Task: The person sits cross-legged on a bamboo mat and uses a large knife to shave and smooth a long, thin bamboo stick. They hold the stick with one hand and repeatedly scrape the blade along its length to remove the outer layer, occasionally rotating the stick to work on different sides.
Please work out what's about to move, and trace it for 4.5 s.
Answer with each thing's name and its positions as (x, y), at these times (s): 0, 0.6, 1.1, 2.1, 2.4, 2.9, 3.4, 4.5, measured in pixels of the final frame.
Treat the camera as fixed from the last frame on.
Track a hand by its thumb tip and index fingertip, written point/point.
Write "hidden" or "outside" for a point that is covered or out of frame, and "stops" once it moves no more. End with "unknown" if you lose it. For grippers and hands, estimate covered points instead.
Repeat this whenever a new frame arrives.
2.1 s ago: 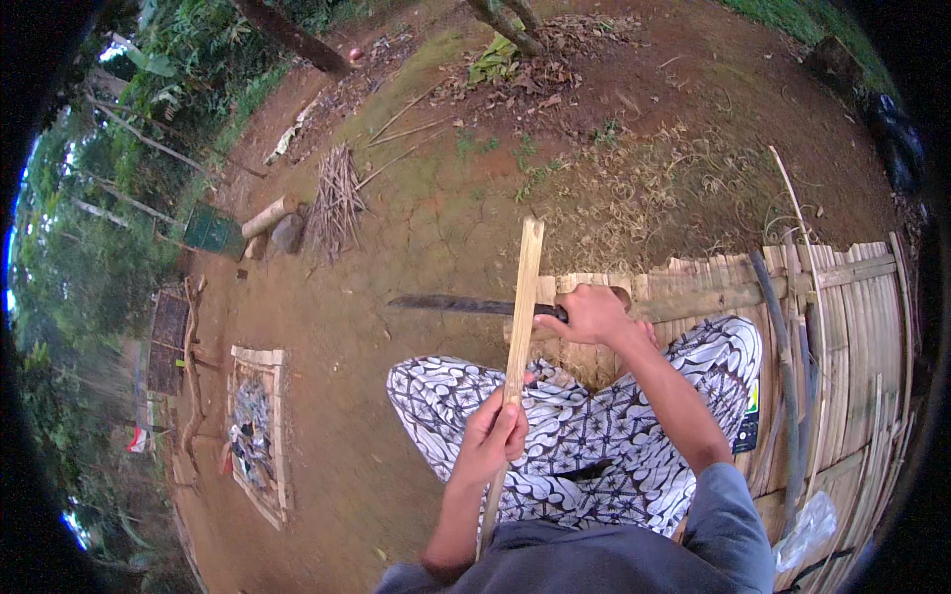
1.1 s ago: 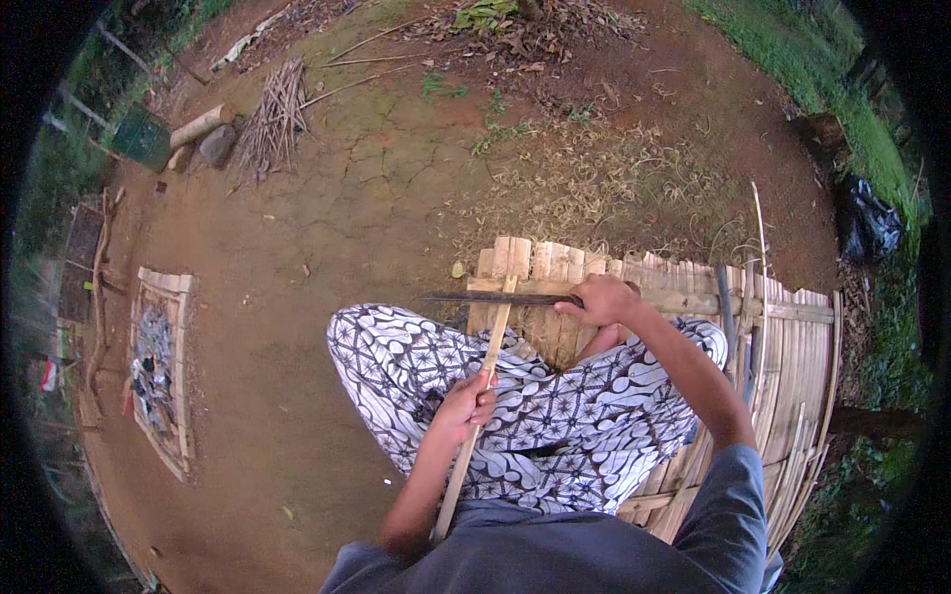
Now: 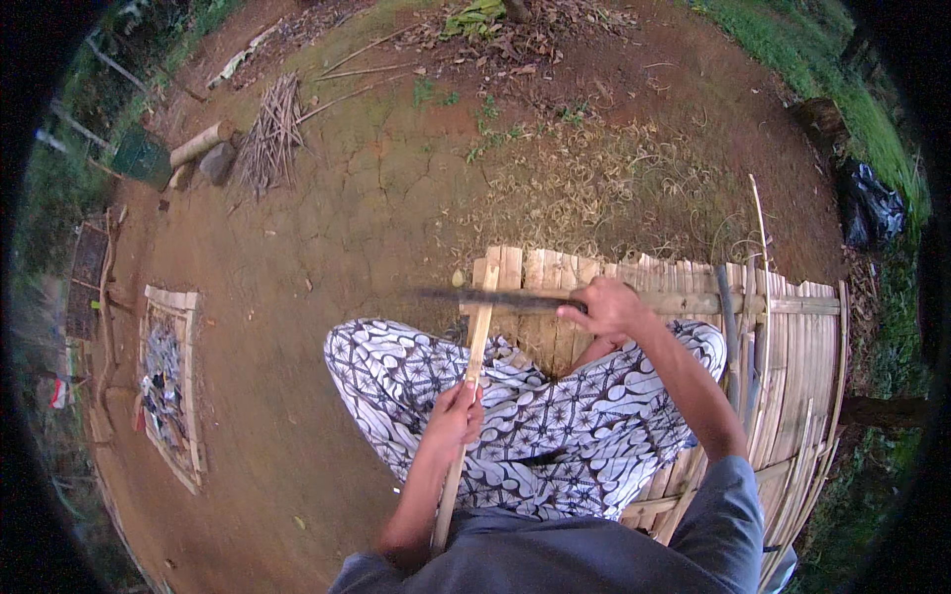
large dark-bladed machete: (517, 300) (506, 269) (505, 247) (492, 277) (463, 351) (467, 313) (490, 257) (667, 235)
long thin bamboo strip: (467, 401) (453, 399) (451, 392) (448, 387) (453, 389) (456, 391) (459, 391) (537, 385)
left hand: (471, 382)/(479, 399) (458, 387)/(468, 402) (449, 372)/(466, 386) (460, 380)/(452, 379) (464, 383)/(458, 381) (460, 387)/(457, 391) (461, 377)/(463, 376) (459, 474)/(466, 483)
right hand: (561, 312)/(583, 306) (566, 296)/(583, 295) (568, 287)/(583, 289) (547, 314)/(566, 308) (527, 362)/(547, 343) (535, 334)/(549, 330) (551, 306)/(565, 313) (640, 237)/(640, 251)

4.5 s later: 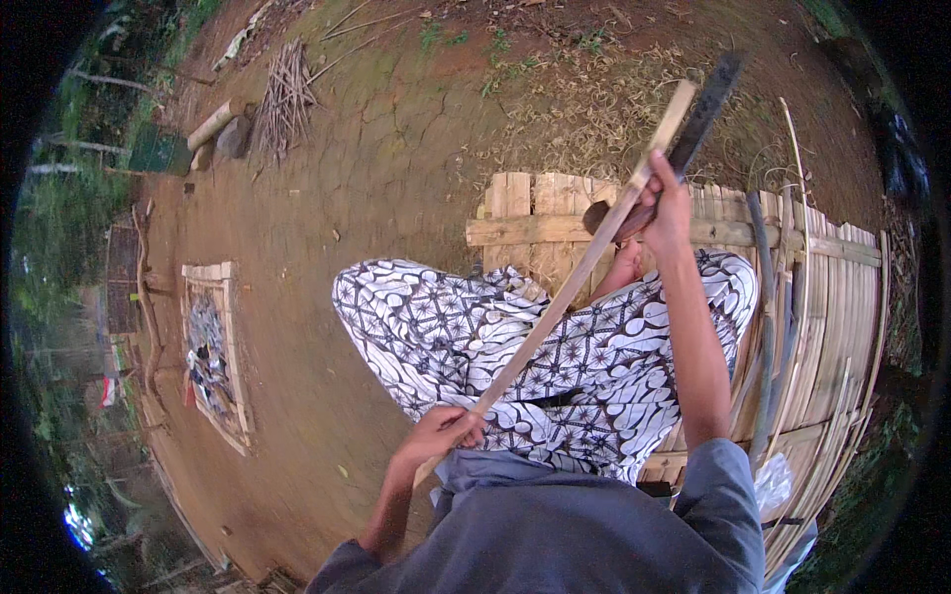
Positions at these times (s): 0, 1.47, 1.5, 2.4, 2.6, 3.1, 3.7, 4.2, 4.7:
large dark-bladed machete: (684, 151) (429, 324) (429, 329) (527, 175) (477, 284) (456, 301) (454, 362) (543, 152) (461, 317)
long thin bamboo strip: (547, 319) (493, 190) (500, 189) (456, 207) (500, 220) (445, 224) (440, 199) (438, 205) (437, 246)
left hand: (472, 416)/(481, 426) (478, 331)/(485, 338) (482, 333)/(488, 338) (452, 358)/(460, 374) (484, 354)/(494, 370) (456, 370)/(468, 384) (443, 366)/(447, 354) (442, 357)/(450, 368) (445, 378)/(446, 362)
right hand: (653, 153)/(654, 170) (507, 336)/(521, 303) (508, 337)/(520, 303) (562, 226)/(582, 224) (531, 315)/(556, 295) (511, 340)/(524, 320) (500, 357)/(528, 315) (573, 204)/(592, 217) (512, 328)/(536, 297)

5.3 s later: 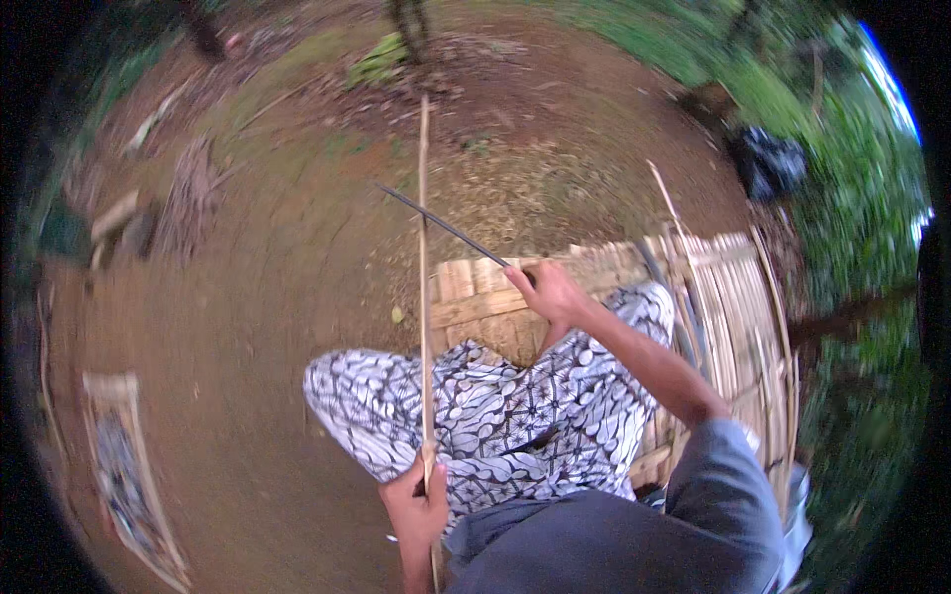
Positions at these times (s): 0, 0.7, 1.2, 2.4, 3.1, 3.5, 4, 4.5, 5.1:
large dark-bladed machete: (468, 241) (406, 317) (417, 303) (468, 431) (491, 314) (489, 393) (493, 386) (484, 405) (464, 439)
long thin bamboo strip: (425, 319) (453, 232) (480, 228) (494, 258) (450, 245) (477, 254) (480, 255) (485, 256) (507, 251)
left hand: (441, 469)/(433, 452) (461, 432)/(443, 413) (454, 397)/(477, 417) (489, 398)/(499, 414) (463, 399)/(482, 428) (469, 400)/(490, 428) (476, 398)/(493, 427) (481, 396)/(499, 423) (485, 410)/(512, 425)
right hand: (510, 274)/(525, 290) (474, 379)/(484, 356) (478, 373)/(490, 354) (524, 403)/(541, 371) (538, 355)/(551, 336) (538, 375)/(551, 338) (541, 348)/(555, 317) (536, 386)/(556, 347) (519, 435)/(547, 387)

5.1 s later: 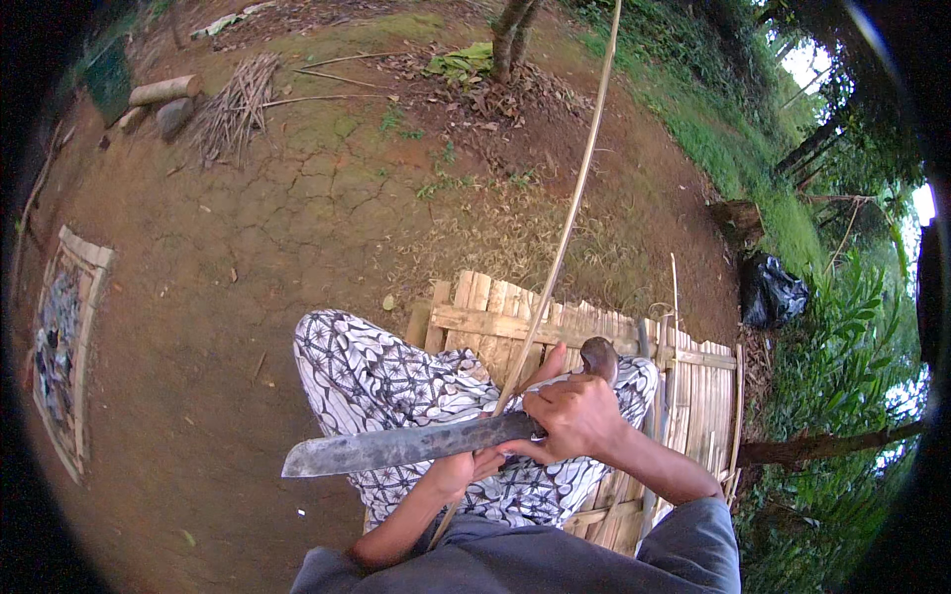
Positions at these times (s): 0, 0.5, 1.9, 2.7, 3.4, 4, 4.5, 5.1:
large dark-bladed machete: (453, 437) (479, 342) (506, 290) (473, 346) (501, 315) (493, 332) (540, 264) (517, 267)
long thin bamboo strip: (550, 282) (511, 282) (506, 274) (523, 289) (534, 292) (506, 289) (500, 279) (491, 268)
left hand: (477, 417)/(497, 438) (467, 407)/(479, 441) (466, 401)/(480, 429) (473, 407)/(486, 437) (480, 414)/(501, 443) (465, 412)/(479, 443) (458, 410)/(472, 443) (450, 413)/(468, 444)
right hand: (508, 447)/(546, 412) (537, 382)/(570, 365) (547, 339)/(563, 343) (524, 384)/(544, 366) (547, 361)/(563, 353) (542, 379)/(554, 371) (577, 318)/(586, 333) (555, 321)/(577, 326)

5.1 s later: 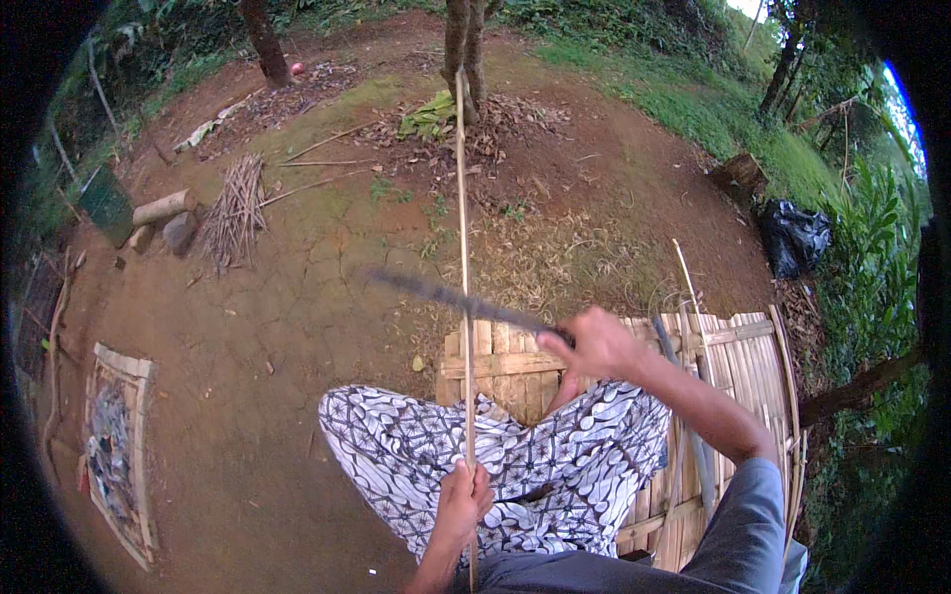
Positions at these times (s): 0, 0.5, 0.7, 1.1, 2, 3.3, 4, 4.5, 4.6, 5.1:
large dark-bladed machete: (490, 312) (474, 351) (467, 444) (471, 342) (460, 446) (520, 289) (566, 232) (571, 261) stops
long thin bamboo strip: (468, 319) (448, 317) (488, 314) (499, 311) (484, 301) (485, 332) (510, 323) (443, 261) (403, 242) (368, 224)
left hand: (458, 457)/(482, 482) (451, 456)/(471, 480) (468, 459)/(487, 483) (476, 447)/(495, 476) (472, 468)/(482, 495) (475, 465)/(490, 484) (490, 462)/(500, 492) (461, 410)/(479, 435) (441, 394)/(465, 419) (419, 372)/(447, 380)
right hand: (535, 353)/(567, 350) (530, 387)/(556, 375) (525, 419)/(543, 389) (538, 367)/(556, 356) (528, 432)/(548, 397) (559, 329)/(573, 332) (576, 267)/(580, 297) (576, 289)/(570, 320) stops

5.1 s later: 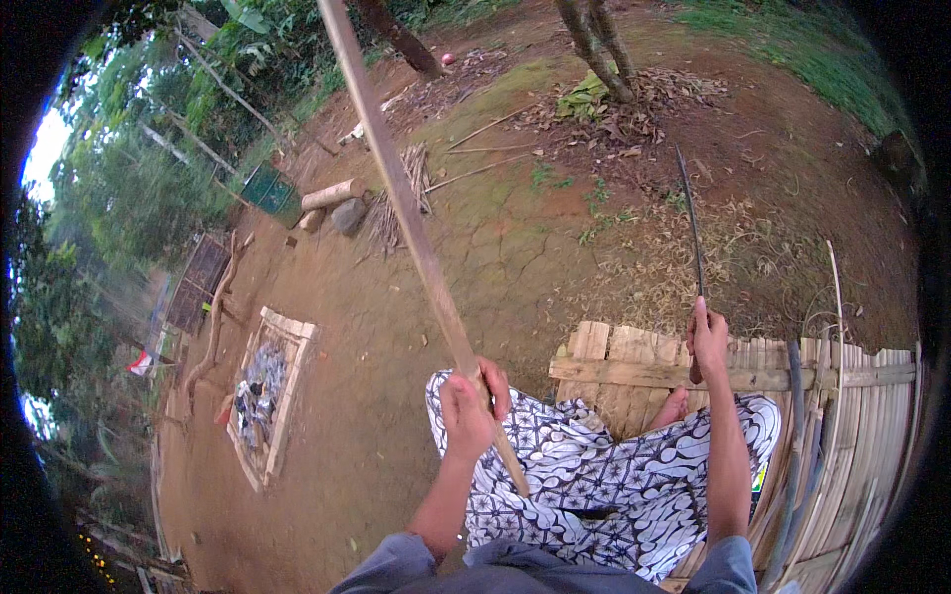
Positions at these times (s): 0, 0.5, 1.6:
large dark-bladed machete: (697, 260) (691, 263) (669, 260)
long thin bamboo strip: (419, 245) (450, 259) (460, 373)
left hand: (447, 376)/(492, 386) (469, 365)/(497, 372) (530, 386)/(531, 379)
right hand: (699, 298)/(691, 332) (696, 301)/(691, 333) (677, 298)/(678, 333)

